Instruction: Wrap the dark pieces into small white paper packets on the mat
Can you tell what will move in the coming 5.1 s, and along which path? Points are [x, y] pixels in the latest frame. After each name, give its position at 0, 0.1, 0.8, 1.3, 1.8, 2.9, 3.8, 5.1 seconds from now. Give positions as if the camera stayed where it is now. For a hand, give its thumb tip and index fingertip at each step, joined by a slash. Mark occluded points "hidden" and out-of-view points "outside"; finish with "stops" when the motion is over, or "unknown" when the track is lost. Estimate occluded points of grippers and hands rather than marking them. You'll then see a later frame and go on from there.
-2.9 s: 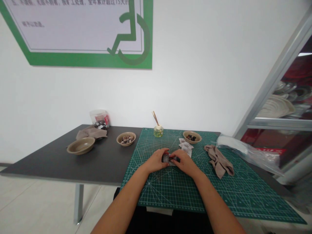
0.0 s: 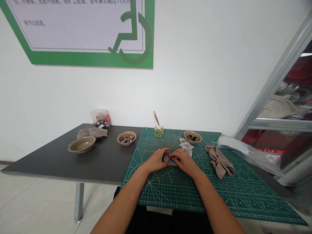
right hand: [174, 158]/[170, 158] [175, 158]/[171, 157] [174, 159]/[170, 157] [176, 158]/[172, 157] [174, 158]/[172, 158] [174, 157]/[170, 157] [175, 157]/[172, 157] [177, 153]/[175, 154]

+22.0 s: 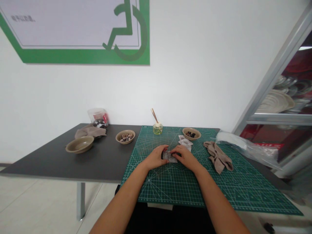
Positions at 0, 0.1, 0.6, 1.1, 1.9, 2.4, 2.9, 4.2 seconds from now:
small white paper with gray smudges: [169, 157] [169, 157] [169, 157] [168, 157] [168, 157] [169, 157] [169, 157] [164, 149]
left hand: [167, 162]/[169, 147] [167, 162]/[169, 147] [167, 162]/[169, 147] [167, 162]/[169, 147] [167, 162]/[169, 147] [167, 162]/[169, 147] [167, 162]/[169, 147] [158, 151]/[161, 143]
right hand: [173, 155]/[170, 154] [174, 154]/[171, 153] [173, 154]/[172, 154] [173, 155]/[168, 155] [172, 156]/[168, 155] [173, 155]/[170, 154] [174, 155]/[171, 154] [186, 146]/[186, 145]

